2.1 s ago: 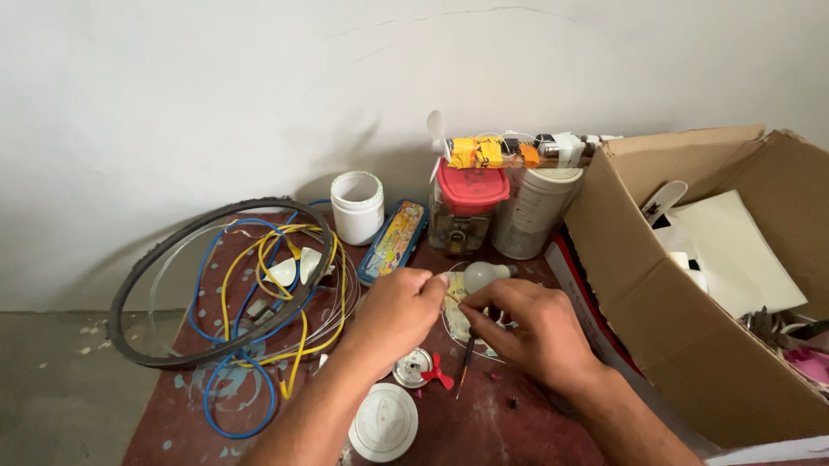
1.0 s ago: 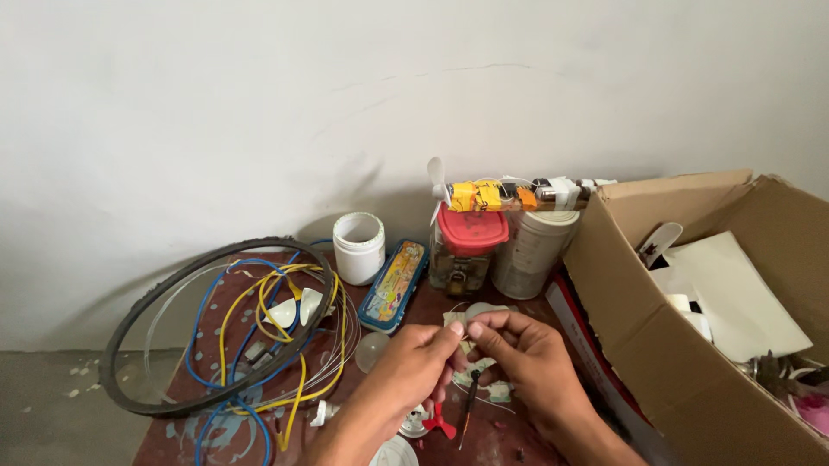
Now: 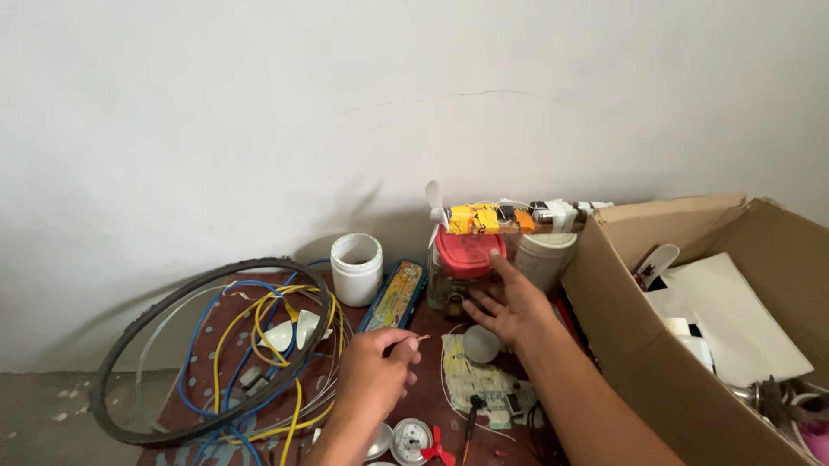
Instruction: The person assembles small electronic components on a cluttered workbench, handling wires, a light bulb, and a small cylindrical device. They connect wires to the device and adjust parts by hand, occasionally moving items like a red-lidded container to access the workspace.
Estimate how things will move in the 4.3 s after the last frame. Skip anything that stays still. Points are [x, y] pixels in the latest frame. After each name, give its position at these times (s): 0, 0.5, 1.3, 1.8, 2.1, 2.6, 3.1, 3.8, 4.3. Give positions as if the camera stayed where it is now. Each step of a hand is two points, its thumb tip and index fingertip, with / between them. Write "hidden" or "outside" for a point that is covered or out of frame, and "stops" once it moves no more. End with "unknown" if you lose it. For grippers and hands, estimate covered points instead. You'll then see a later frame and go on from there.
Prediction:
red-lidded plastic container: [469, 252] [505, 287] [517, 291] [517, 290] [516, 287] [520, 286] [519, 286] [501, 275] [473, 249]
small thin wire piece: [421, 338] [418, 297] hidden hidden hidden hidden hidden hidden hidden
left hand: [414, 343]/[421, 341] [414, 300]/[413, 292] [446, 249]/[447, 243] [451, 249]/[451, 243] [454, 250]/[456, 244] [455, 258]/[447, 235] [452, 269]/[456, 247] [444, 281]/[442, 246] [392, 295]/[392, 280]
right hand: [492, 255]/[489, 265] [526, 300]/[524, 304] [536, 303]/[533, 311] [536, 300]/[533, 311] [536, 298]/[531, 308] [538, 296]/[535, 307] [538, 297]/[533, 307] [520, 287]/[516, 298] [493, 256]/[488, 258]

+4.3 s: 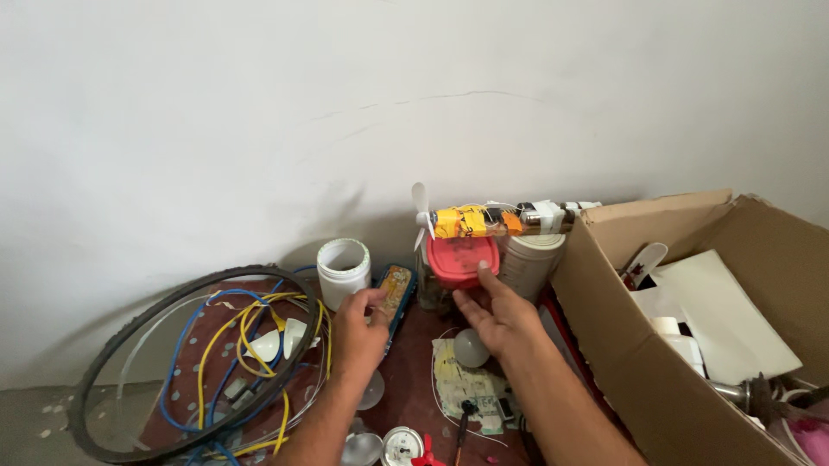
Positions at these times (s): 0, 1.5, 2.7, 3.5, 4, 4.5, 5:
short black cable with thin wire leads: [462, 431] [455, 409] hidden hidden hidden hidden [422, 416]
left hand: [379, 307]/[379, 291] [446, 436]/[427, 424] [452, 383]/[452, 376] [447, 365]/[444, 370] [418, 348]/[420, 352] [417, 340]/[424, 347] [424, 342]/[430, 345]
right hand: [483, 265]/[479, 265] [499, 381]/[494, 367] [476, 384]/[474, 395] [480, 380]/[470, 404] [535, 377]/[532, 369] [543, 409]/[533, 387] [526, 386]/[532, 369]

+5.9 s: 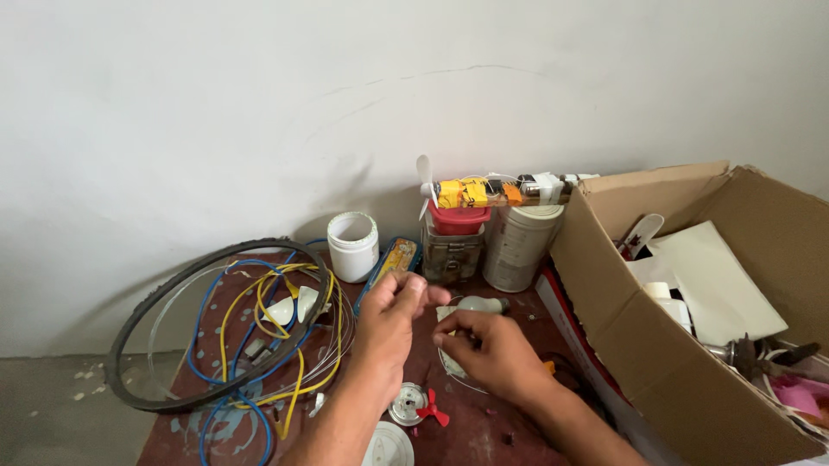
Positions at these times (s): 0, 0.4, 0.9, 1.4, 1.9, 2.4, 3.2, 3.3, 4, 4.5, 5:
small cylindrical metal motor: hidden [468, 337] [495, 312] [486, 305] [470, 304] [467, 300] [470, 311] [470, 311] [463, 308] [469, 313] [466, 318]
left hand: [418, 278]/[426, 287] [412, 269]/[420, 276] [450, 297]/[457, 289] [453, 298]/[453, 292] [452, 296]/[462, 287] [450, 302]/[453, 272] [457, 310]/[461, 282] [456, 313]/[462, 285] [455, 314]/[454, 295] [459, 321]/[459, 295] [453, 308]/[448, 302]
right hand: [439, 342]/[440, 336] [446, 352]/[446, 333] [473, 321]/[477, 308] [485, 311]/[476, 297] [485, 302]/[462, 293] [479, 312]/[464, 295] [478, 319]/[468, 302] [478, 319]/[467, 303] [471, 322]/[459, 303] [477, 313]/[460, 312] [479, 316]/[464, 311]

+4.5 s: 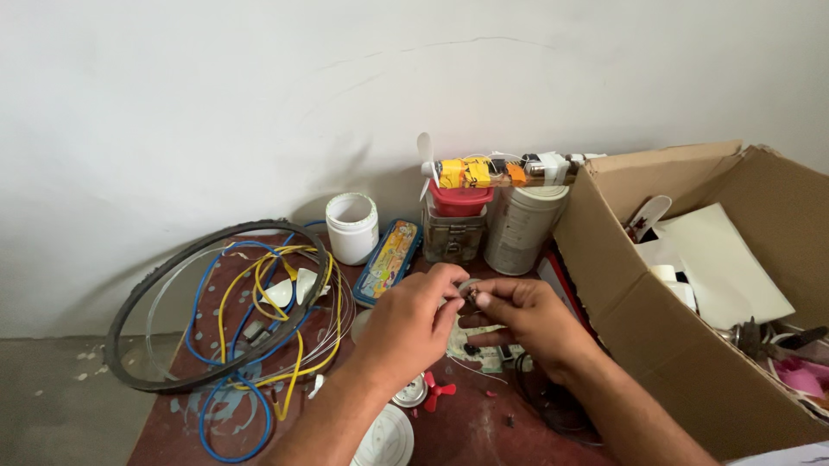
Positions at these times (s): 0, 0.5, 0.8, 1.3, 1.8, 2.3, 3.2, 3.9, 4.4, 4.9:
small cylindrical metal motor: [470, 295] [467, 300] [472, 295] [478, 290] [482, 282] [476, 285] [461, 301] [473, 284] [477, 286] [477, 295]
left hand: [460, 303]/[461, 276] [454, 290]/[450, 284] [459, 288]/[455, 284] [464, 295]/[461, 285] [464, 305]/[471, 287] [467, 309]/[469, 300] [449, 288]/[446, 284] [463, 296]/[464, 287] [459, 298]/[464, 285] [456, 284]/[454, 280]
right hand: [479, 295]/[461, 294] [481, 298]/[466, 293] [483, 294]/[469, 286] [489, 287]/[470, 288] [495, 283]/[480, 284] [486, 285]/[474, 291] [471, 299]/[462, 293] [488, 287]/[476, 286] [491, 284]/[474, 281] [489, 294]/[476, 289]

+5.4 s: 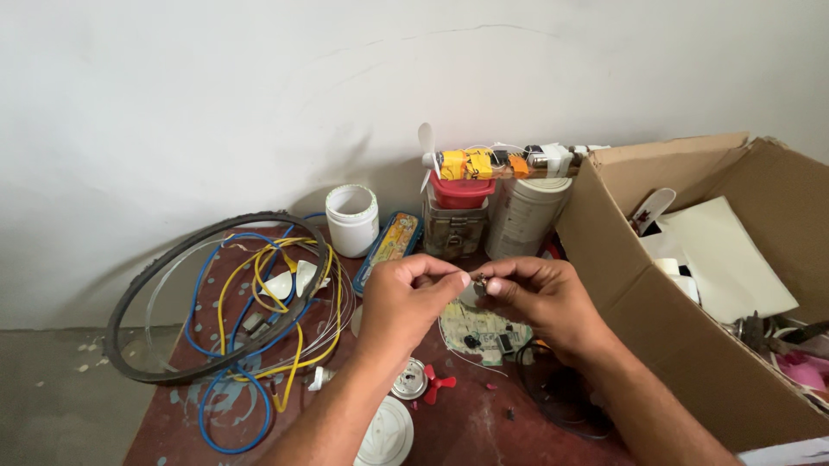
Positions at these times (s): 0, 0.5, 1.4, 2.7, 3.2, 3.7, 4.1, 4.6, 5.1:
left hand: [464, 278]/[462, 277] [471, 288]/[466, 284] [472, 295]/[480, 283] [458, 283]/[454, 279] [455, 278]/[450, 274] [462, 286]/[462, 287] [468, 281]/[467, 282] [471, 287]/[474, 279] [470, 297]/[463, 288]
right hand: [493, 286]/[481, 276] [497, 288]/[484, 279] [499, 275]/[487, 273] [474, 295]/[466, 291] [474, 291]/[465, 283] [486, 289]/[475, 277] [495, 277]/[480, 272] stops

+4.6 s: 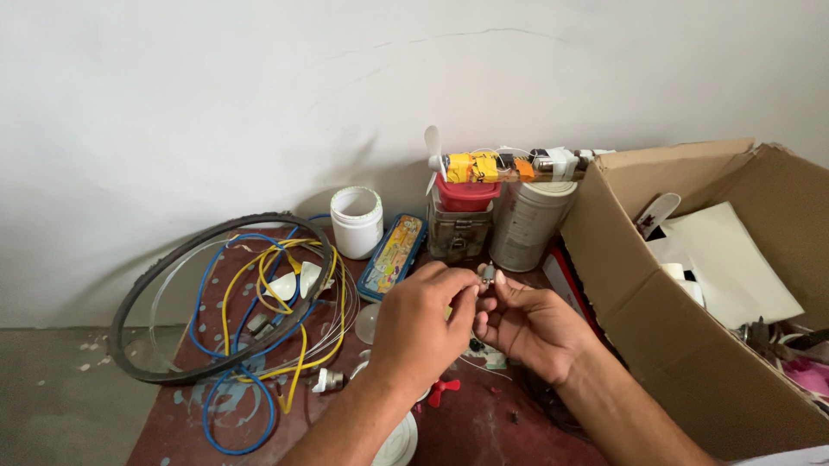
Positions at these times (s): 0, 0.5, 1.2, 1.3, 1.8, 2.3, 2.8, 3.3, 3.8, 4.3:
small cylindrical metal motor: [487, 274] [480, 276] [467, 300] [466, 301] [469, 296] [471, 294] [469, 292] [468, 291] [477, 290] [486, 280]
left hand: [474, 288]/[478, 280] [473, 297]/[467, 288] [463, 289]/[459, 283] [463, 289]/[458, 283] [455, 283]/[452, 280] [458, 286]/[454, 286] [460, 280]/[458, 282] [459, 280]/[458, 278] [467, 286]/[465, 280] [469, 286]/[467, 284]
right hand: [499, 280]/[487, 279] [494, 275]/[480, 277] [474, 298]/[469, 294] [473, 300]/[469, 298] [476, 296]/[467, 288] [482, 292]/[471, 281] [486, 289]/[473, 278] [482, 294]/[472, 278] [487, 292]/[479, 277] [499, 281]/[487, 269]

